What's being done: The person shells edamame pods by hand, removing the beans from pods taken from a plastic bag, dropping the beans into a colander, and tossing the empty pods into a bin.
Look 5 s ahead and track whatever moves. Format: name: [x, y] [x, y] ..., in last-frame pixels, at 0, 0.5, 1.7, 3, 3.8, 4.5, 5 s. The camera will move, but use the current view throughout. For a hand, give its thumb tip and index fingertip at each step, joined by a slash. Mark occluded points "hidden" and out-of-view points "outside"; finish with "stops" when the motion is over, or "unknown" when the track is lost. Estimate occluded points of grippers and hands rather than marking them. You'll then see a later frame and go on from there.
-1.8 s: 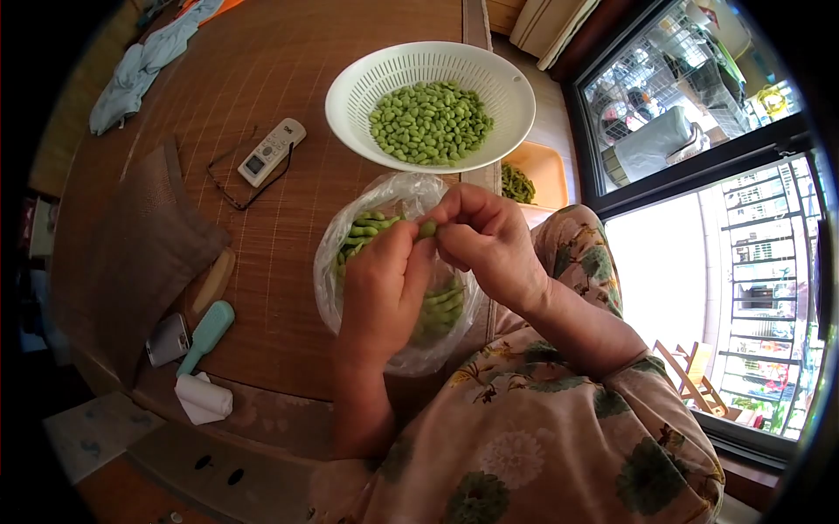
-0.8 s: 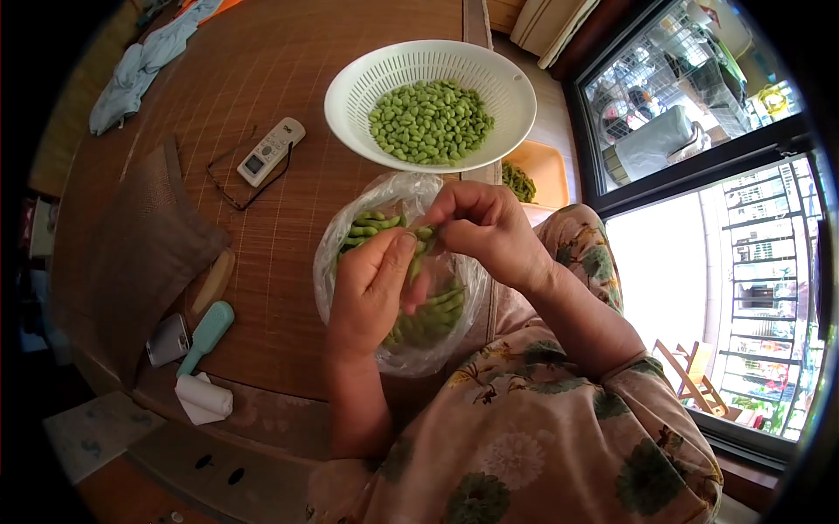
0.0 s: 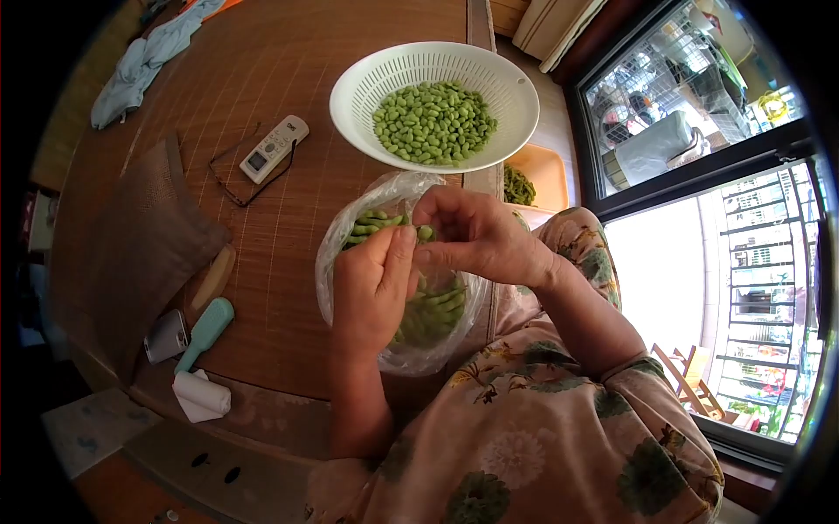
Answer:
green edamame pod: [422, 236] [417, 230] [440, 215] [437, 218] [421, 208] stops
left hand: [409, 227]/[417, 254] [410, 228]/[411, 254] [432, 245]/[423, 215] [407, 231]/[433, 247] [410, 236]/[425, 244] [406, 233]/[399, 259] [420, 244]/[410, 244]
right hand: [420, 259]/[417, 230] [430, 236]/[417, 221] [450, 210]/[441, 216] [440, 226]/[430, 222] [439, 239]/[436, 219] [434, 246]/[436, 226] [463, 168]/[457, 154]

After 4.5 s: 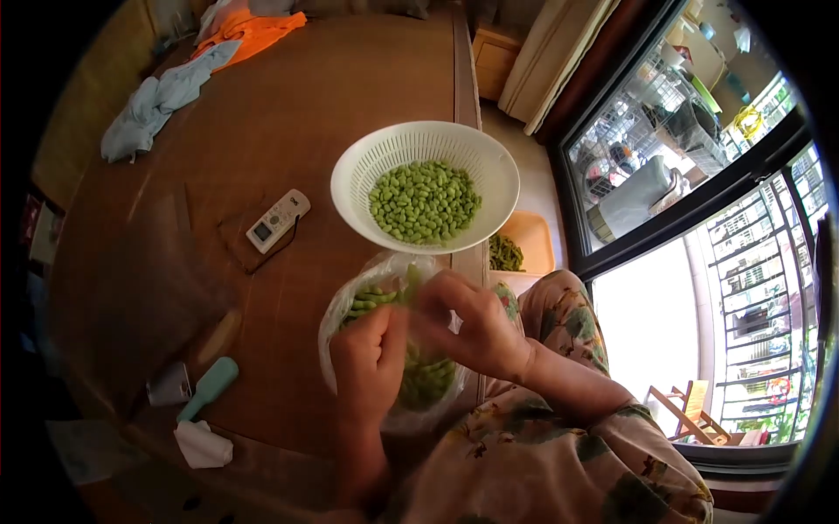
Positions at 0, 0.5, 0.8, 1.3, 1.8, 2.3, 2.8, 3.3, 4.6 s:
green edamame pod: [412, 288] [415, 290] [449, 314] hidden hidden hidden hidden hidden hidden
left hand: [400, 312]/[394, 334] [412, 321]/[404, 321] [438, 338]/[432, 314] [427, 325]/[427, 310] [432, 327]/[431, 314] [432, 336]/[431, 321] [345, 306]/[348, 279] [303, 310]/[302, 281] [424, 334]/[418, 315]
right hand: [425, 323]/[426, 306] [449, 252]/[443, 239] [464, 302]/[460, 297] [542, 223]/[530, 212] [421, 429]/[395, 433] [497, 474]/[488, 481] [483, 319]/[468, 310] [378, 311]/[370, 297] [441, 325]/[433, 318]

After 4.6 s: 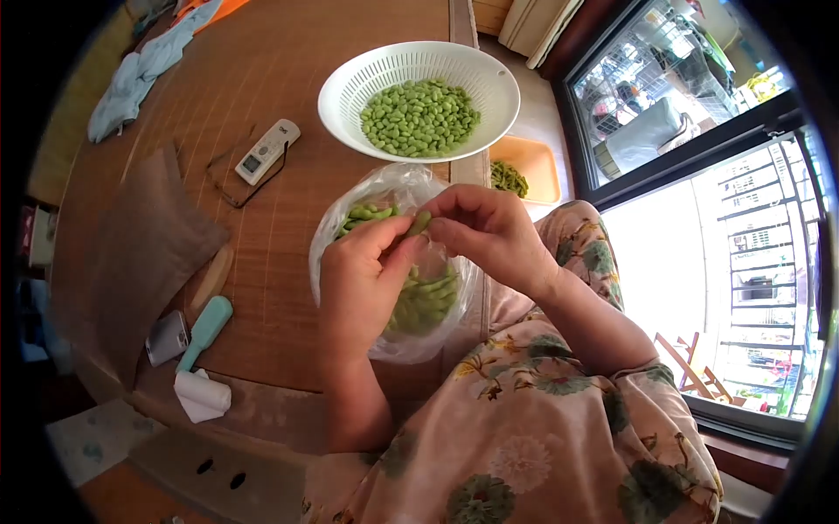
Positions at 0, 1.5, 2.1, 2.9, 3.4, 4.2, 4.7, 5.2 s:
green edamame pod: [418, 224] [412, 218] [398, 225] [388, 221] [392, 217] [411, 215] [437, 227] [526, 177]
left hand: [418, 241]/[410, 220] [400, 220]/[415, 227] [381, 212]/[405, 228] [377, 214]/[397, 234] [385, 214]/[401, 236] [410, 226]/[420, 230] [436, 244]/[429, 228] [369, 205]/[381, 199]
right hand: [436, 228]/[427, 222] [429, 221]/[420, 218] [416, 219]/[404, 211] [400, 235]/[382, 199] [413, 226]/[390, 199] [470, 121]/[465, 103] [454, 218]/[446, 212] [529, 174]/[525, 166]

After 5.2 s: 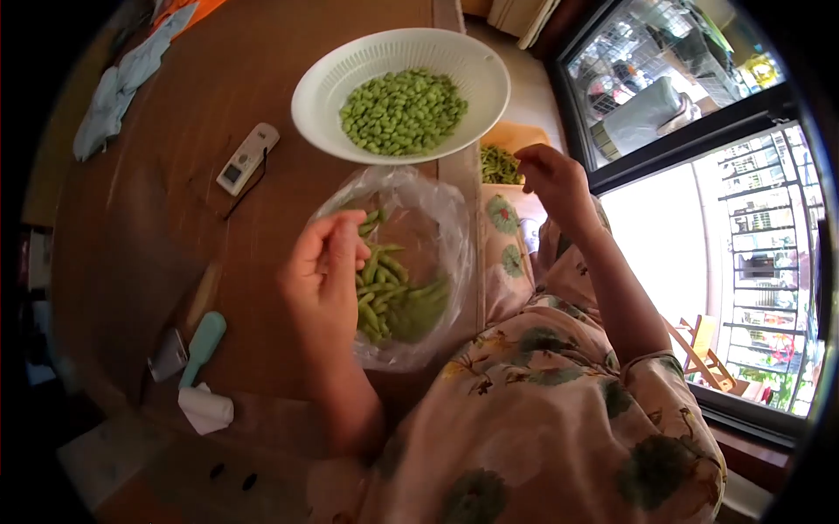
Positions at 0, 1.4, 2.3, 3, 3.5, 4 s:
green edamame pod: hidden [382, 215] [391, 220] [398, 220] [400, 225] [392, 225]
left hand: [345, 223]/[358, 213] [365, 225]/[368, 205] [388, 237]/[385, 220] [396, 234]/[392, 225] [398, 237]/[394, 232] [383, 230]/[395, 237]
right hand: [522, 167]/[517, 159] [399, 231]/[394, 235] [404, 225]/[389, 212] [415, 228]/[399, 222] [419, 231]/[399, 226] [413, 232]/[391, 228]

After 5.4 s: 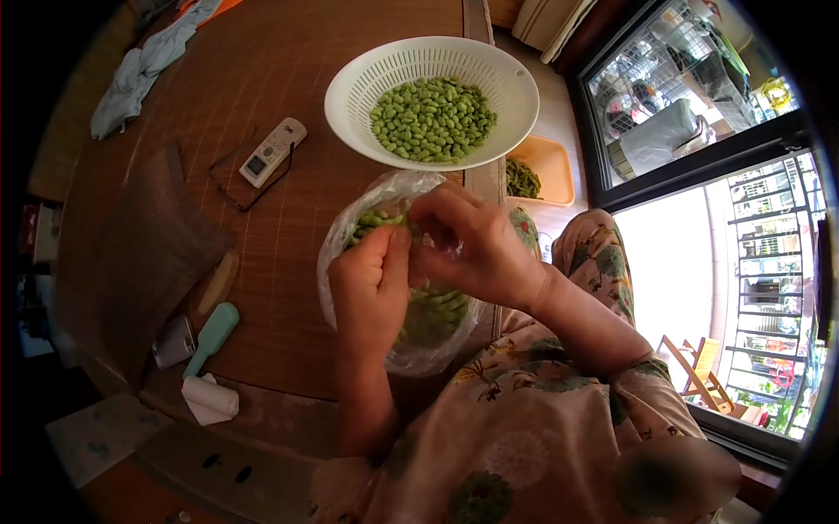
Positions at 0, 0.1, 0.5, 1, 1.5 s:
left hand: [403, 227]/[418, 242] [405, 226]/[417, 243] [405, 231]/[414, 243] [402, 227]/[412, 233] [404, 230]/[411, 226]

